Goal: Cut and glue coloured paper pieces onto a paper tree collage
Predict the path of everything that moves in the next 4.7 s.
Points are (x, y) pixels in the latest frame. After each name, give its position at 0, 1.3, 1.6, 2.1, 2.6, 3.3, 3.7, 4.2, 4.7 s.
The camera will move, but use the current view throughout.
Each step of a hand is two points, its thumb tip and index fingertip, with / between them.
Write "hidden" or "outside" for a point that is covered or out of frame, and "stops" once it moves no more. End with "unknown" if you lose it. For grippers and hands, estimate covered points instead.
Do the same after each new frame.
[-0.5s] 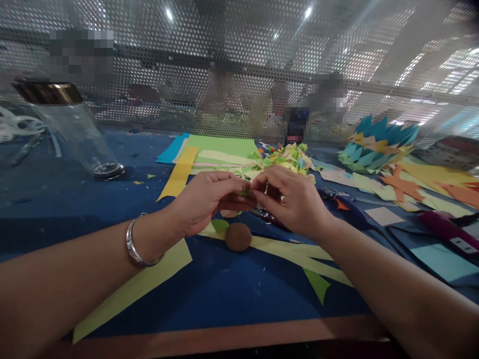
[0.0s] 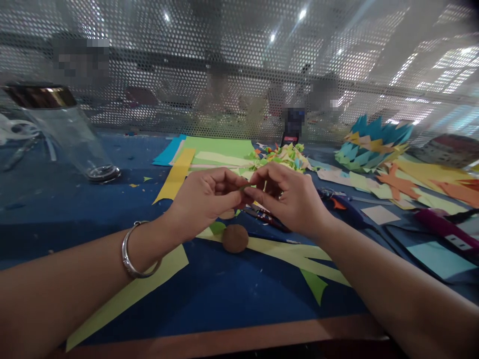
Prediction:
small green paper leaf: (217, 228) (217, 228) (217, 228) (217, 228) (227, 214) (241, 194) (238, 194) hidden hidden
left hand: (252, 195)/(248, 189) (255, 197)/(249, 200) (253, 197)/(247, 201) (249, 200)/(245, 210) (224, 215)/(222, 213) (246, 199)/(247, 189) (243, 184)/(234, 189) (246, 190)/(239, 190) (247, 184)/(240, 188)

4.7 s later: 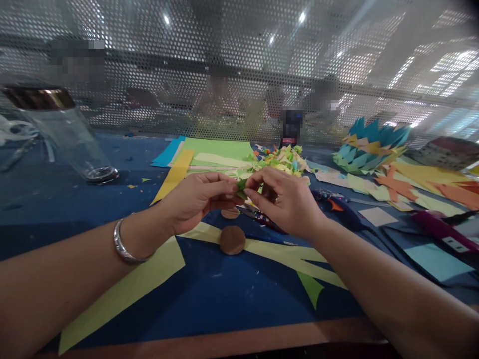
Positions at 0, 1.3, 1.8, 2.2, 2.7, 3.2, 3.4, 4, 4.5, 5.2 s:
small green paper leaf: (242, 186) (238, 184) (242, 188) (243, 186) (241, 186) (235, 184) (235, 184) (231, 185) (239, 187) (235, 184)
left hand: (244, 186)/(237, 190) (237, 184)/(234, 185) (243, 189)/(240, 191) (247, 185)/(243, 193) (243, 180)/(239, 192) (242, 186)/(232, 193) (240, 185)/(230, 194) (238, 184)/(225, 184) (239, 189)/(235, 182) (236, 185)/(231, 184)
right hand: (250, 191)/(253, 195) (241, 194)/(248, 186) (241, 189)/(249, 193) (242, 186)/(251, 191) (240, 186)/(249, 190) (236, 187)/(244, 192) (237, 188)/(244, 194) (239, 191)/(241, 194) (247, 181)/(250, 192) (271, 186)/(276, 191)

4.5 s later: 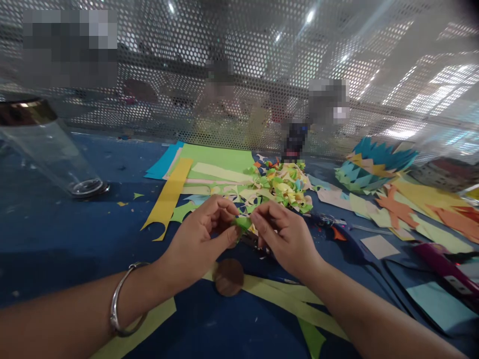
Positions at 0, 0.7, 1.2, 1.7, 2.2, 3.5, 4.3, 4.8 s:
small green paper leaf: (243, 222) (238, 217) (241, 218) (242, 220) (244, 224) (253, 238) (252, 234) (244, 226)
blue hot glue gun: (344, 233) (344, 233) (344, 233) (372, 222) (358, 236) (318, 256) (328, 254) (340, 231)
left hand: (243, 227)/(239, 218) (239, 220)/(234, 216) (242, 223)/(236, 221) (238, 226)/(234, 224) (243, 229)/(236, 229) (239, 242)/(236, 246) (245, 233)/(247, 220) (247, 231)/(242, 224)
right hand: (252, 216)/(254, 226) (277, 217)/(281, 223) (349, 242)/(353, 237) (373, 237)/(375, 246) (356, 249)/(352, 263) (302, 272)/(303, 284) (306, 269)/(328, 306) (336, 236)/(340, 255)

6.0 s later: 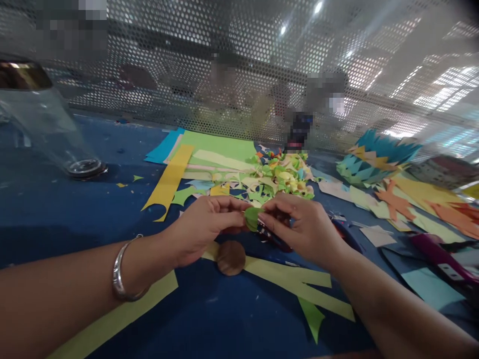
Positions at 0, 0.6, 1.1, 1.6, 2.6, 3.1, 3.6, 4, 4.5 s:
small green paper leaf: (252, 217) (255, 215) (255, 217) (256, 211) (257, 208) (259, 208) (261, 208) (252, 210) (245, 201)
left hand: (255, 219)/(255, 212) (257, 216)/(252, 219) (257, 218)/(250, 220) (257, 207)/(251, 210) (258, 210)/(254, 208) (260, 221)/(252, 207) (259, 218)/(253, 209) (248, 213)/(244, 212) (243, 205)/(233, 197)
right hand: (262, 215)/(264, 221) (263, 222)/(262, 225) (263, 221)/(265, 228) (266, 219)/(261, 221) (261, 221)/(261, 218) (262, 218)/(263, 220) (265, 216)/(268, 220) (259, 222)/(261, 223) (310, 231)/(316, 228)

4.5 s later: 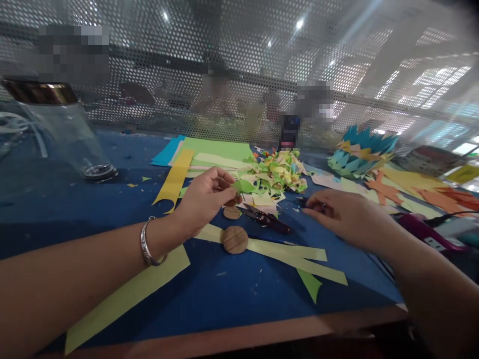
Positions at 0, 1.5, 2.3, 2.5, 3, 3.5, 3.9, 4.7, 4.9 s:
small green paper leaf: (243, 186) (258, 216) (258, 225) (257, 225) (258, 227) (260, 225) (260, 218) (259, 206) (258, 202)
blue hot glue gun: (318, 205) (350, 214) (318, 233) (318, 234) (320, 234) (338, 216) (348, 209) (349, 217) (349, 220)
left hand: (242, 190)/(233, 184) (256, 215)/(249, 211) (252, 223)/(252, 223) (251, 223)/(251, 224) (252, 225)/(252, 224) (255, 224)/(256, 224) (256, 216)/(257, 212) (257, 211)/(250, 214) (258, 209)/(252, 211)
right hand: (304, 212)/(309, 211) (356, 230)/(346, 238) (303, 248)/(327, 275) (305, 249)/(322, 273) (306, 248)/(324, 274) (317, 234)/(339, 266) (342, 212)/(346, 230) (268, 214)/(272, 222) (265, 210)/(269, 219)

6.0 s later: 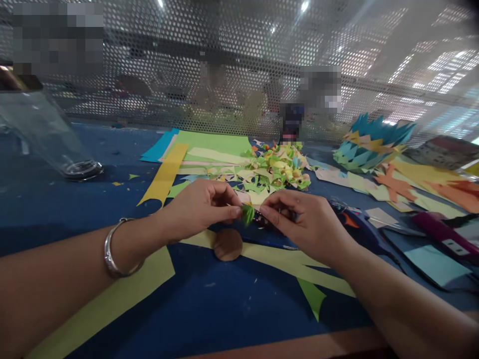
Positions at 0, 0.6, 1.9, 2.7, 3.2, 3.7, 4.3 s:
small green paper leaf: (249, 213) (230, 196) (241, 225) (241, 225) (241, 225) (241, 225) hidden
dark red thread snips: (263, 219) (263, 219) (263, 219) (261, 216) (262, 210) (271, 201) (267, 197)
wide pale green paper sheet: (112, 301) (112, 301) (112, 301) (103, 294) (104, 298) (153, 223) (229, 234)
left hand: (247, 214)/(242, 212) (229, 189)/(236, 186) (179, 224)/(183, 215) (149, 246)/(152, 235) (144, 249)/(140, 256) (201, 198)/(206, 185) (253, 207)/(245, 216)
right hand: (263, 211)/(263, 216) (265, 209)/(267, 217) (259, 210)/(258, 213) (262, 221)/(262, 217) (266, 211)/(271, 219) (272, 195)/(274, 205) (263, 193)/(269, 204)

